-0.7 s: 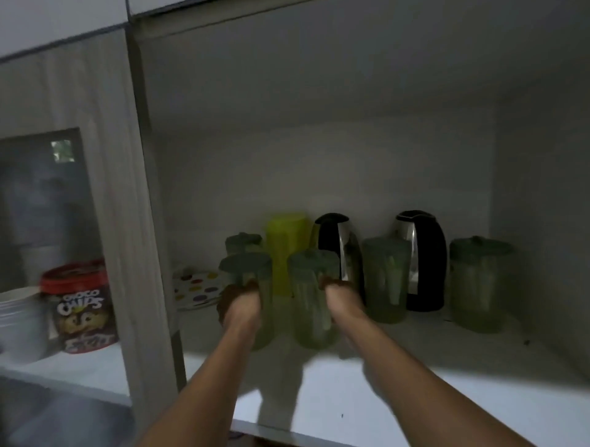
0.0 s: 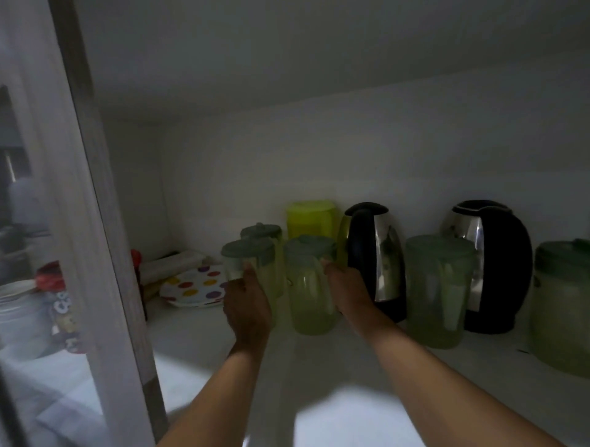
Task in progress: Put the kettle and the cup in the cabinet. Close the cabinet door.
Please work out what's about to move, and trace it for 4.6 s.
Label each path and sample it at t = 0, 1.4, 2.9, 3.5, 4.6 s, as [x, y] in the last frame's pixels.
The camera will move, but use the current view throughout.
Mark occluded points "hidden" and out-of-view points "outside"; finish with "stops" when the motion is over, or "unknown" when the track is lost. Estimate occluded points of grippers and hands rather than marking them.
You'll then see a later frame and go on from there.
wood-framed glass cabinet door: hidden hidden hidden [548, 378] [550, 361]

